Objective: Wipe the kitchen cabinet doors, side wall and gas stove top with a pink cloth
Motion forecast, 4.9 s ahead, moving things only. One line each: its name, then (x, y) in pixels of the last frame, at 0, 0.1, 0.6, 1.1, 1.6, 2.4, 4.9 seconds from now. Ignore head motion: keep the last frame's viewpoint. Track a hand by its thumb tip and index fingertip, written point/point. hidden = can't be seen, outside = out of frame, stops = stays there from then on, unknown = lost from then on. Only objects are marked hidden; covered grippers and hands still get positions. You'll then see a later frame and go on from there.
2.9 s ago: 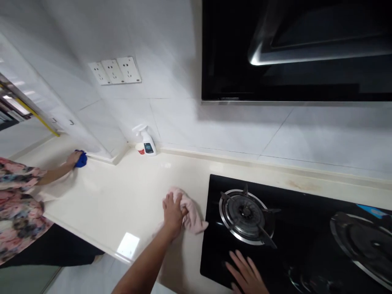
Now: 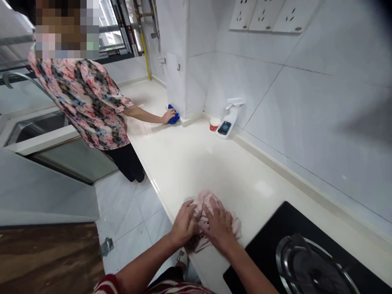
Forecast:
pink cloth: (209, 217) (209, 223) (180, 191) (215, 197) (234, 198) (252, 205) outside
left hand: (194, 219)/(198, 206) (181, 215)/(185, 205) (188, 231)/(194, 224) (201, 219)/(204, 211) (206, 219)/(206, 210) (206, 217)/(206, 208) unknown
right hand: (202, 222)/(202, 206) (192, 231)/(193, 210) (172, 190)/(168, 183) (218, 202)/(218, 187) (233, 207)/(238, 197) (265, 214)/(254, 201) outside

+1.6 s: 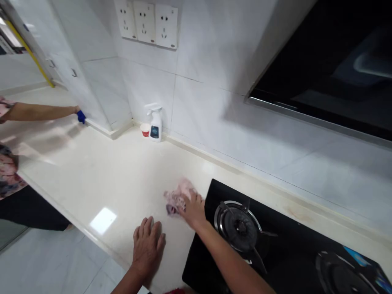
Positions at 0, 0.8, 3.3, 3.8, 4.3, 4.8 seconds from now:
pink cloth: (179, 198) (193, 199) (281, 249) (284, 237) (284, 264) (284, 236)
right hand: (180, 208)/(182, 196) (202, 201)/(194, 194) (270, 230)/(272, 215) (296, 222)/(295, 215) (277, 264)/(276, 238) (282, 231)/(287, 223)

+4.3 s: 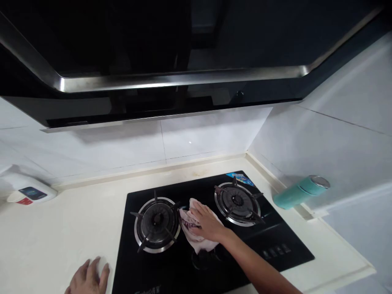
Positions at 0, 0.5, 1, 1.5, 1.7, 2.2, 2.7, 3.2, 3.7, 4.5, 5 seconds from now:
pink cloth: (197, 227) (196, 202) (183, 198) (199, 235) (198, 245) (209, 226) (211, 230) (212, 226) (209, 226) (241, 240) (241, 236)
left hand: (102, 264)/(98, 258) (101, 267)/(98, 261) (103, 266)/(98, 260) (105, 266)/(98, 260) (105, 265)/(98, 259) (106, 263)/(100, 258) (159, 286)/(160, 273) (181, 274)/(183, 263) stops
right hand: (192, 232)/(189, 211) (192, 200)/(195, 191) (182, 201)/(176, 194) (194, 250)/(189, 248) (184, 266)/(182, 262) (206, 228)/(205, 228) (199, 242)/(201, 246) (205, 224)/(205, 226) (191, 239)/(188, 234) (247, 244)/(240, 230) (206, 220)/(201, 221)

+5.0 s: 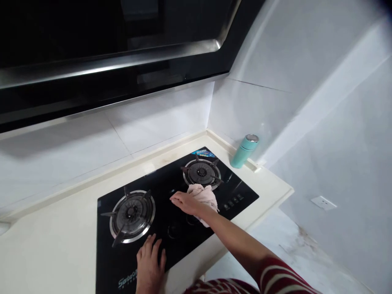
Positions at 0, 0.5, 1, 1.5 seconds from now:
pink cloth: (203, 202) (197, 204) (174, 211) (185, 204)
right hand: (174, 198)/(170, 201) (196, 200)/(192, 201) (169, 214)/(163, 205) (184, 203)/(180, 198)

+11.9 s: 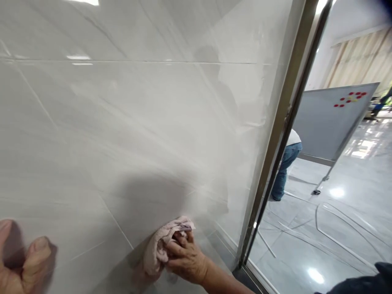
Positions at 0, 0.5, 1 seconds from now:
pink cloth: (164, 246) (197, 162) (92, 250)
right hand: (170, 257)/(165, 257) (187, 178)/(192, 166) (84, 280)/(70, 270)

